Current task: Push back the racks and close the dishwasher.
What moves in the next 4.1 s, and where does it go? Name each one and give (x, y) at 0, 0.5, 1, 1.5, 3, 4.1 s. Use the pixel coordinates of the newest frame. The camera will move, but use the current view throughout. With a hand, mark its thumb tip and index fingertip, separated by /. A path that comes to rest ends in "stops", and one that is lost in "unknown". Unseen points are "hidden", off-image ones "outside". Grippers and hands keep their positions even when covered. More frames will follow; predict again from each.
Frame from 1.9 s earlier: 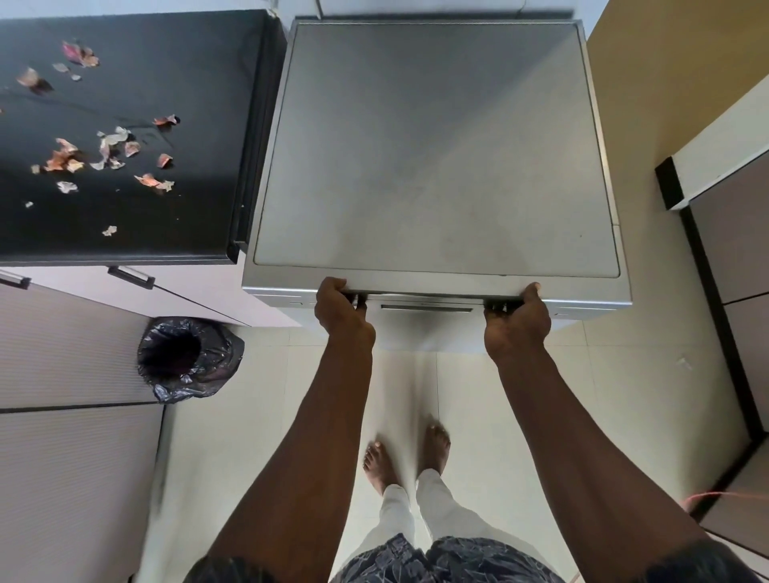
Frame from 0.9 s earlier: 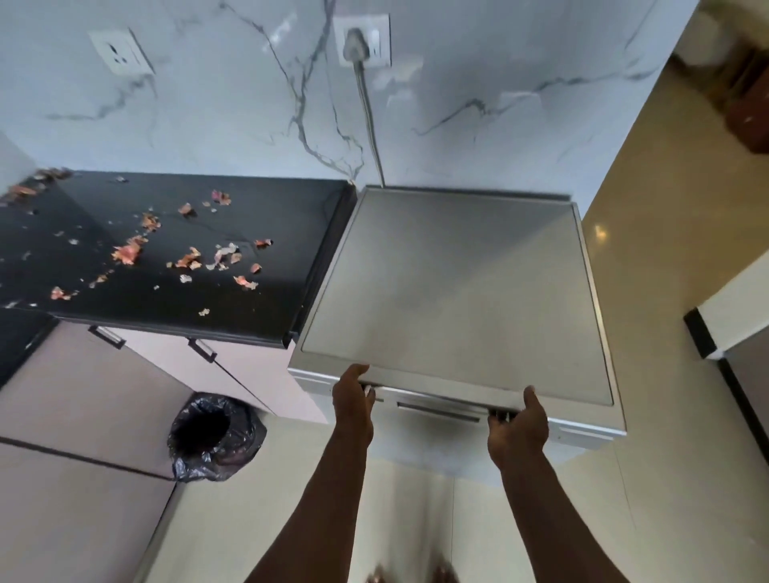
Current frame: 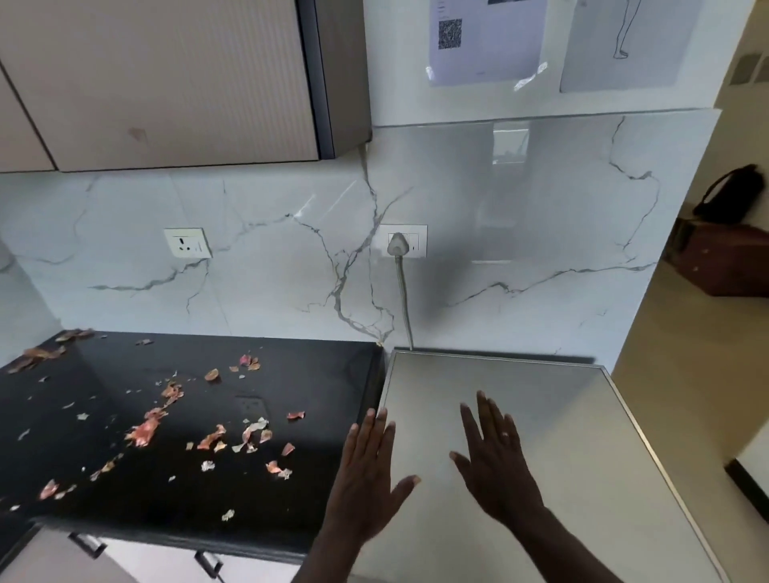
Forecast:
left hand: (417, 480)/(390, 429) (417, 352)/(392, 311) (414, 324)/(391, 289) (414, 302)/(394, 269) (392, 467)/(367, 411) outside
right hand: (453, 447)/(468, 407) (431, 329)/(436, 294) (417, 285)/(416, 257) (415, 285)/(413, 257) (430, 461)/(444, 430) outside

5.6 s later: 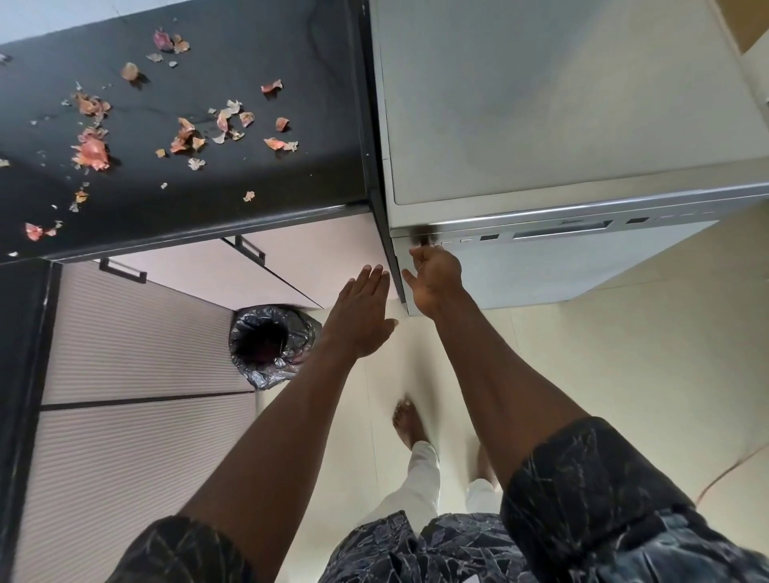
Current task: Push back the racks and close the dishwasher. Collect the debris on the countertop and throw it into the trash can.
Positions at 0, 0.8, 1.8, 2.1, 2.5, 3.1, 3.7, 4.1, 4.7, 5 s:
bunch of onion peels: (231, 121) (231, 121) (231, 121) (231, 121) (231, 121) (231, 121) (231, 121) (231, 121) (237, 140) (239, 175)
left hand: (394, 315)/(382, 266) (441, 344)/(409, 298) (455, 347)/(415, 301) (456, 346)/(416, 299) (434, 349)/(386, 300) (315, 324)/(277, 285) (192, 304)/(172, 284) (164, 233)/(143, 225) (166, 200)/(140, 183) (171, 190)/(146, 164)
right hand: (409, 258)/(409, 249) (535, 342)/(551, 310) (573, 312)/(592, 276) (569, 308)/(588, 270) (525, 300)/(543, 265) (404, 262)/(415, 229) (291, 209)/(303, 174) (264, 143)/(274, 122) (216, 169)/(222, 155) (240, 210)/(240, 150)

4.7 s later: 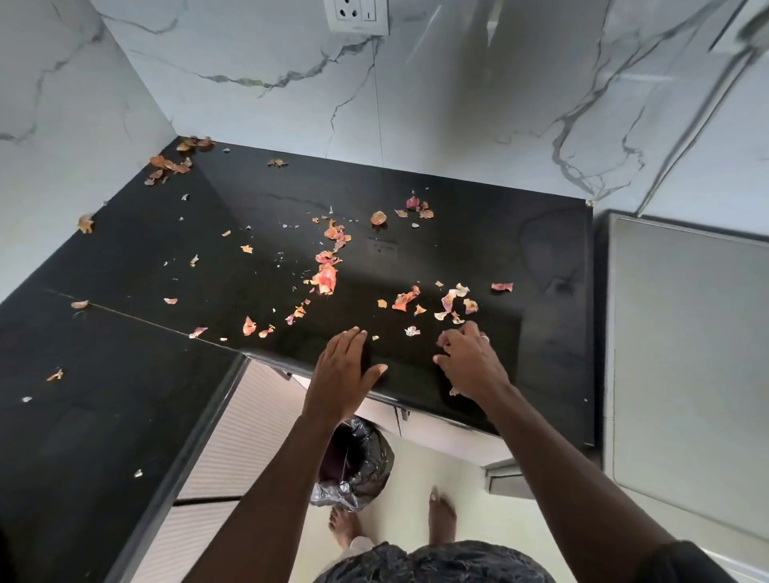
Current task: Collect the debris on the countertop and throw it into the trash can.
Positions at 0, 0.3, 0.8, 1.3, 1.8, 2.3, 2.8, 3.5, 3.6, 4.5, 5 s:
bunch of onion peels: (457, 325) (444, 354) (428, 350) (375, 341) (384, 336) (392, 321) (394, 325) (368, 316) (367, 316) (367, 320) (375, 325)
left hand: (381, 364)/(361, 332) (387, 354)/(373, 318) (387, 331)/(393, 327) (370, 319)/(399, 329) (381, 313)/(396, 321) (390, 298)/(408, 305) (403, 294)/(420, 301) (365, 292)/(382, 300) (363, 290)/(380, 299) (363, 294)/(382, 303) (370, 295)/(399, 306)
right hand: (436, 353)/(441, 336) (441, 399)/(459, 339) (427, 349)/(422, 355) (369, 342)/(363, 339) (467, 297)/(487, 274) (458, 316)/(450, 315) (405, 309)/(393, 308) (408, 317)/(431, 281) (405, 323)/(424, 297) (410, 326)/(407, 329) (377, 309)/(369, 315)

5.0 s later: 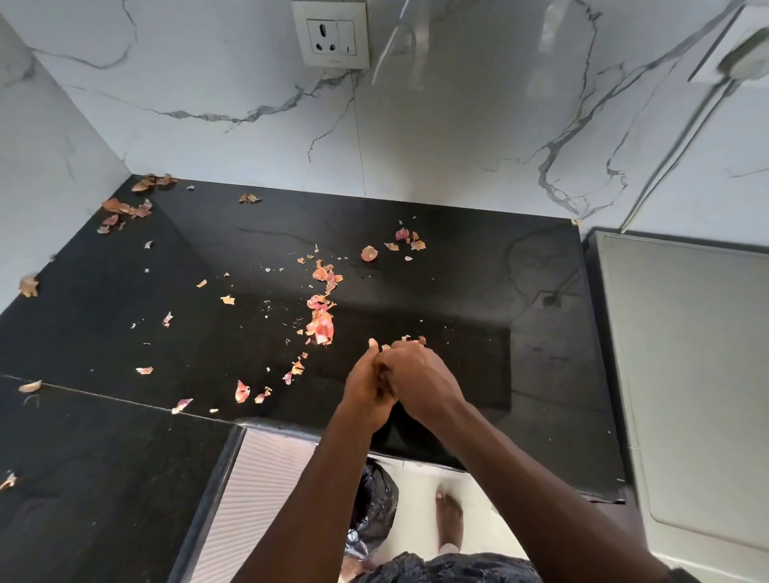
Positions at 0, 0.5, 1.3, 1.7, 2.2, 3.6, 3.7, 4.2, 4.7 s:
bunch of onion peels: (382, 375) (385, 374) (386, 381) (392, 372) (358, 375) (338, 375) (335, 375) (333, 375) (329, 378)
left hand: (377, 345)/(407, 353) (388, 348)/(396, 360) (387, 361)/(402, 372) (394, 352)/(405, 363) (359, 354)/(371, 364) (336, 354)/(349, 360) (331, 353)/(346, 358) (327, 351)/(347, 358) (318, 354)/(342, 361)
right hand: (389, 364)/(380, 371) (443, 393)/(445, 384) (429, 385)/(425, 383) (418, 346)/(414, 344) (402, 348)/(394, 348) (399, 358)/(385, 350) (389, 355)/(378, 333) (389, 408)/(389, 408) (376, 399)/(378, 402)

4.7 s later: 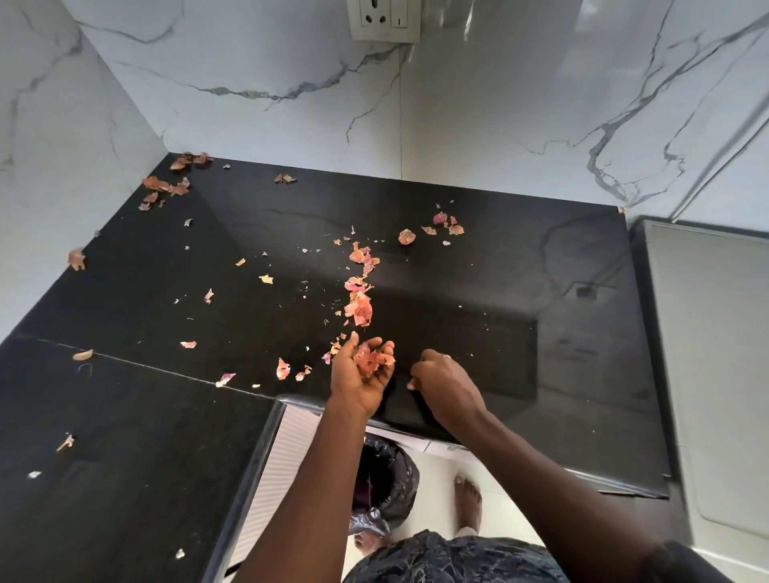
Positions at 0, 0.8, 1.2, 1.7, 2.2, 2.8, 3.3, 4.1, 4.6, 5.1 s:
bunch of onion peels: (370, 359) (366, 359) (356, 361) (356, 343) (371, 343) (352, 342) (307, 339) (347, 323) (350, 317) (345, 316)
left hand: (359, 335)/(383, 343) (355, 339)/(377, 343) (343, 340)/(370, 340) (354, 321)/(368, 325) (367, 325)/(382, 328) (347, 325)/(360, 325) (301, 314)/(315, 317) (348, 305)/(362, 306) (351, 299)/(364, 305) (348, 298)/(363, 301)
right hand: (416, 383)/(417, 385) (372, 353)/(365, 358) (357, 352)/(344, 353) (432, 410)/(427, 382) (428, 330)/(419, 330) (365, 299)/(357, 299) (360, 314)/(350, 317) (344, 310)/(340, 319) (359, 302)/(349, 308) (433, 244)/(427, 238)

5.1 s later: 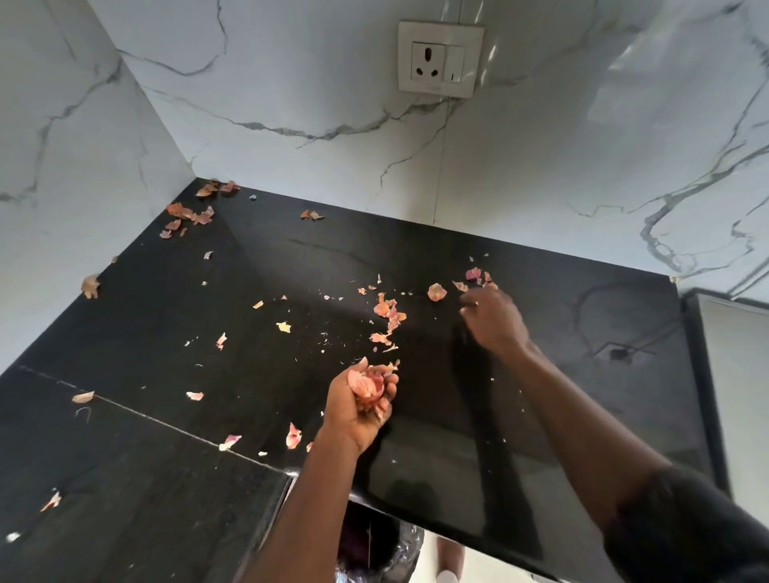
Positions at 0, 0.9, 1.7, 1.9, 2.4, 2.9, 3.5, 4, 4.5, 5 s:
bunch of onion peels: (367, 387) (438, 320) (425, 329) (425, 330) (427, 337) (426, 351) (417, 365) (404, 361) (414, 356) (424, 357)
left hand: (371, 365)/(388, 371) (442, 303)/(457, 308) (426, 312)/(444, 319) (425, 312)/(443, 320) (429, 318)/(445, 325) (427, 332)/(445, 339) (418, 349)/(431, 349) (406, 343)/(425, 347) (416, 336)/(435, 340) (423, 336)/(438, 340)
right hand: (468, 309)/(460, 300) (482, 282)/(472, 278) (466, 300)/(457, 286) (478, 311)/(467, 300) (485, 314)/(473, 316) (456, 327)/(451, 321) (436, 347)/(416, 345) (491, 321)/(479, 316) (482, 334)/(466, 337) (434, 344)/(424, 344)

